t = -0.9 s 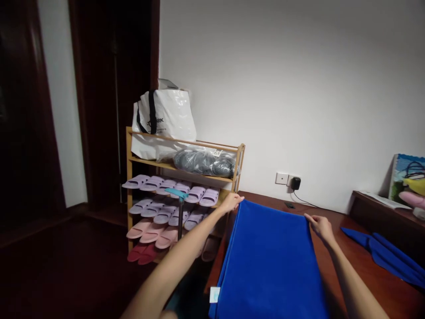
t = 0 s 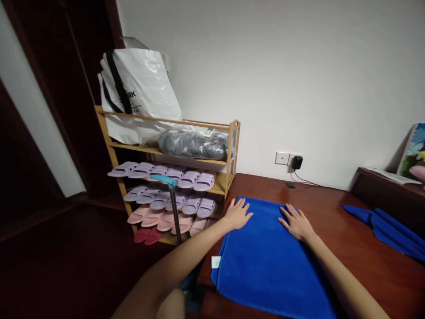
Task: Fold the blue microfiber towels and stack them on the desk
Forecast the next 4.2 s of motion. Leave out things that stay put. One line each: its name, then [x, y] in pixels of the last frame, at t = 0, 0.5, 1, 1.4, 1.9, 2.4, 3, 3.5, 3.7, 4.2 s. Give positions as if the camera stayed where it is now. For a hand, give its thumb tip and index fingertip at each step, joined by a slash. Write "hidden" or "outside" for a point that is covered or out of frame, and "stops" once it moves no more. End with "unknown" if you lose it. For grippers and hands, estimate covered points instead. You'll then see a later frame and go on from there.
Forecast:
blue microfiber towel: [267, 253] [264, 250] [273, 253] [271, 254] [267, 246] [263, 232] [265, 226] [263, 215] [259, 203] [258, 199]
left hand: [253, 214]/[251, 204] [263, 210]/[261, 201] [256, 271]/[260, 244] [243, 282]/[252, 256] [243, 273]/[252, 251] [242, 256]/[249, 238] [238, 248]/[244, 232] [244, 236]/[245, 220] [245, 219]/[245, 207] [246, 216]/[246, 205]
right hand: [279, 219]/[281, 208] [264, 211]/[265, 204] [285, 229]/[285, 217] [283, 242]/[285, 233] [280, 256]/[281, 237] [277, 253]/[277, 234] [284, 258]/[286, 237] [275, 254]/[274, 232] [270, 232]/[271, 217] [271, 230]/[272, 217]

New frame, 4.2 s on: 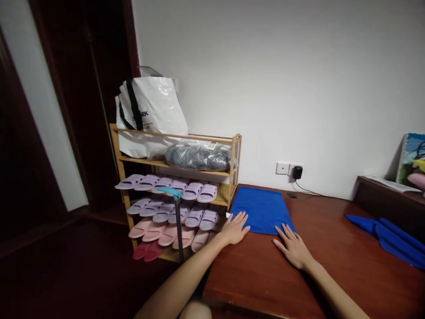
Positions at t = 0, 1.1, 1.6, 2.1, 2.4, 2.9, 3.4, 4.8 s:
blue microfiber towel: [392, 238] [392, 238] [392, 238] [386, 259] [380, 271] [374, 275] [340, 293] [296, 293]

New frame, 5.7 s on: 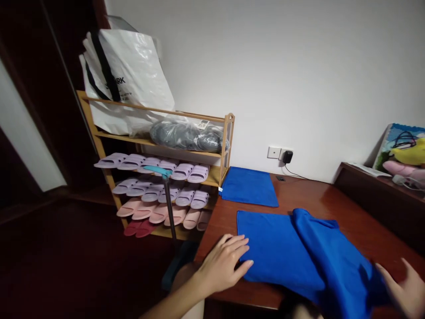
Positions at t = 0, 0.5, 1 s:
blue microfiber towel: [296, 255] [307, 258] [296, 257]
left hand: [253, 261]/[254, 247] [276, 262]/[273, 235] [239, 272]/[246, 242]

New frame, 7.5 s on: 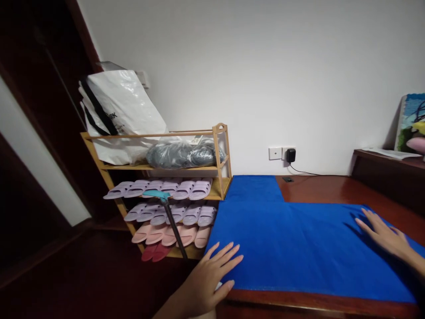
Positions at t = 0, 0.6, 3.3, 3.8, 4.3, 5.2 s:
blue microfiber towel: [309, 248] [309, 248] [275, 280] [266, 258] [265, 261] [266, 294]
left hand: [231, 282]/[247, 258] [230, 282]/[245, 259] [171, 188]/[168, 185] [209, 185]/[205, 189] [208, 182]/[208, 185] [205, 195]/[202, 199]
right hand: [360, 223]/[361, 211] [308, 264]/[303, 239] outside [333, 190]/[339, 189] [336, 195]/[346, 196] unknown

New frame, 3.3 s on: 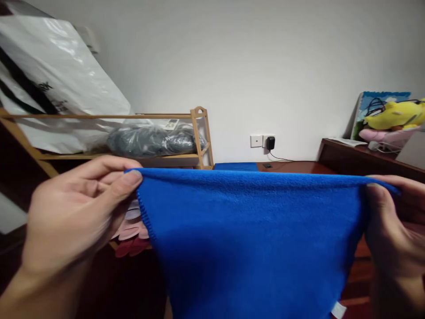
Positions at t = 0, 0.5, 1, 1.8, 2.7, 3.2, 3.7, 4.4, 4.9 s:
blue microfiber towel: [256, 241] [248, 231] [247, 234] [247, 258] [252, 253] [251, 251] [250, 247] [250, 244] [247, 247]
left hand: [145, 171]/[141, 169] [189, 170]/[185, 176] [188, 168]/[188, 171] [185, 180]/[182, 185] [189, 186]/[186, 179] [190, 180]/[194, 175] [190, 180]/[196, 173] [186, 179]/[191, 173] [183, 180]/[189, 173]
right hand: [366, 189]/[376, 176] [304, 171]/[308, 170] [306, 174]/[313, 175] unknown

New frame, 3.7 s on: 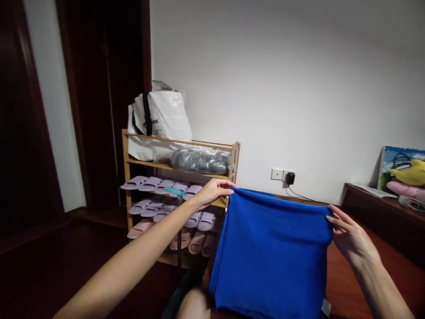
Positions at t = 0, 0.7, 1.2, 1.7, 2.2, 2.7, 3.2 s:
blue microfiber towel: [272, 255] [273, 250] [271, 250] [264, 252] [259, 255] [265, 245] [262, 236]
right hand: [327, 218]/[329, 206] [330, 216]/[332, 210] [330, 215]/[333, 203] [328, 230]/[322, 217] [329, 235]/[327, 241] [303, 204]/[303, 210] [287, 206]/[290, 210]

